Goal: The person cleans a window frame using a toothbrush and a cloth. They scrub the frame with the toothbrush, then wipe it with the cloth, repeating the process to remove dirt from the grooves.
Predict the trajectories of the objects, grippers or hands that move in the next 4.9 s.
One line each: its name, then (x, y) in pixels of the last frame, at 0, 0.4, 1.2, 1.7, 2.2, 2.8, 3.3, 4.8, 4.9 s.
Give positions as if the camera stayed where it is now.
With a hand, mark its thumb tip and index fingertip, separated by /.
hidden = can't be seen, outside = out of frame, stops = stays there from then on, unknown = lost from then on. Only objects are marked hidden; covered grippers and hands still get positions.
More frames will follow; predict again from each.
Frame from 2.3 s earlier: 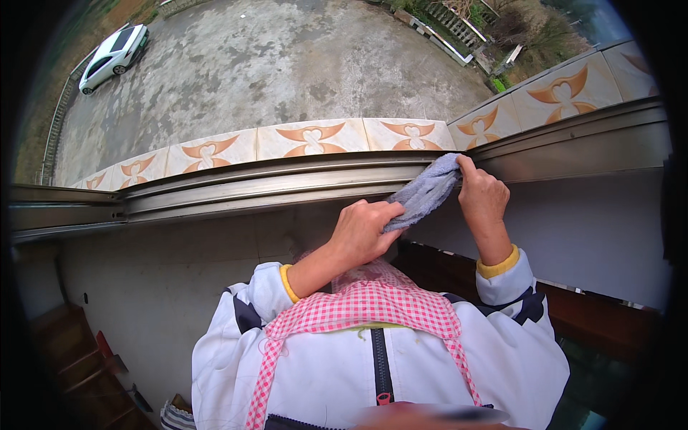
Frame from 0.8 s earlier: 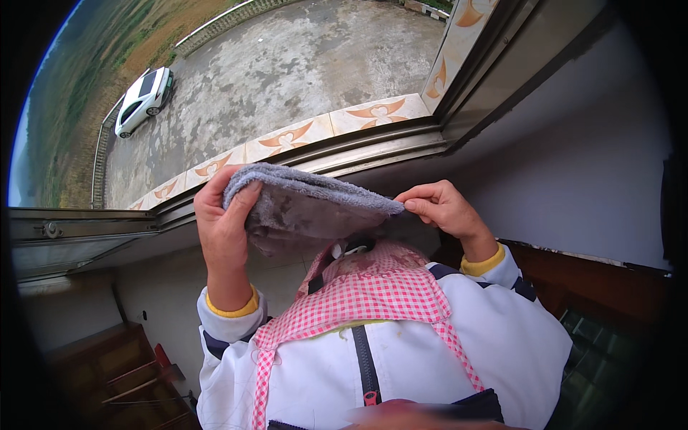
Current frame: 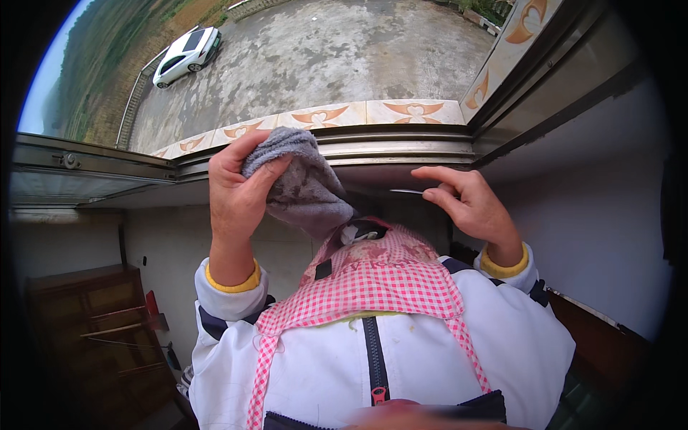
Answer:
gray-blue fluffy cloth: (299, 181) (210, 154) (229, 213) (254, 209) (244, 189) (172, 195) (179, 220) (193, 205) (193, 205)
thin metal cleaning tool: (414, 192) (353, 204) hidden hidden hidden (261, 200) hidden hidden hidden
left hand: (284, 159)/(283, 138) (123, 141)/(120, 94) (125, 226)/(124, 215) (226, 229)/(218, 198) (230, 211)/(227, 202) (165, 185)/(158, 180) (127, 209)/(118, 202) (192, 224)/(187, 226) (193, 222)/(188, 224)
right hand: (428, 191)/(419, 174) (364, 206)/(358, 179) (392, 196)/(383, 187) (309, 195)/(306, 185) (263, 187)/(264, 178) (270, 199)/(263, 188) (258, 211)/(244, 194) (210, 181)/(196, 172) (210, 182)/(197, 172)

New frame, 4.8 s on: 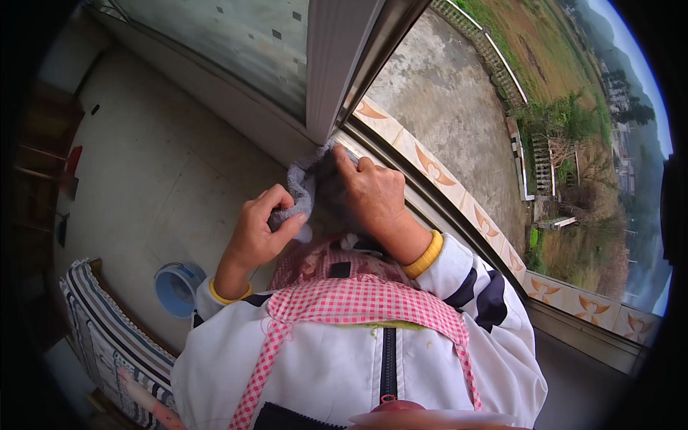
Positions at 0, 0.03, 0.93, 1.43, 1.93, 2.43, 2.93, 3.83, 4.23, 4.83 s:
gray-blue fluffy cloth: (310, 187) (310, 187) (388, 233) (408, 242) (482, 304) (468, 293) (476, 302) (462, 290) (480, 306) (454, 288)
thin metal cleaning tool: hidden hidden (434, 244) (444, 259) hidden hidden hidden hidden (506, 309) hidden
left hand: (301, 219)/(287, 213) (302, 216)/(288, 210) (362, 247)/(353, 236) (383, 264)/(379, 252) (442, 310)/(442, 301) (439, 311)/(440, 301) (443, 318)/(446, 309) (432, 305)/(435, 293) (443, 311)/(443, 301) (417, 305)/(416, 294)
right hand: (352, 177)/(341, 146) (351, 177)/(341, 146) (427, 253)/(422, 228) (436, 265)/(437, 243) (510, 324)/(508, 306) (486, 308)/(488, 295) (494, 322)/(497, 307) (490, 295)/(487, 288) (514, 316)/(512, 313) (485, 296)/(482, 289)

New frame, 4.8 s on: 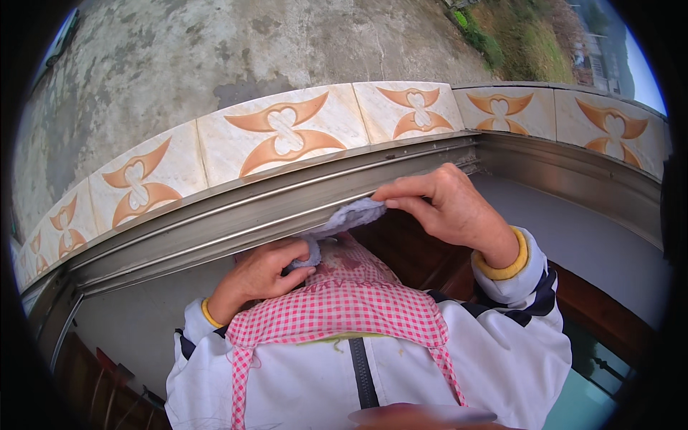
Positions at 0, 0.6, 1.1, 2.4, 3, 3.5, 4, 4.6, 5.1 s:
gray-blue fluffy cloth: (339, 224) (343, 224) (409, 201) (85, 324) (143, 223) (138, 216) (216, 185) (373, 137) (407, 124)
thin metal cleaning tool: hidden hidden hidden hidden (278, 227) (270, 218) (329, 209) (436, 181) (452, 180)
left hand: (313, 275)/(300, 264) (323, 277)/(315, 263) (360, 241)/(350, 229) (114, 340)/(106, 352) (183, 253)/(154, 244) (189, 239)/(147, 237) (267, 209)/(242, 201) (395, 175)/(398, 151) (435, 151)/(436, 139)
right hand: (393, 205)/(381, 196) (377, 213)/(367, 205) (491, 172)/(483, 169) (145, 350)/(84, 337) (292, 232)/(275, 220) (300, 224)/(289, 215) (345, 210)/(336, 200) (446, 189)/(445, 180) (461, 192)/(459, 183)

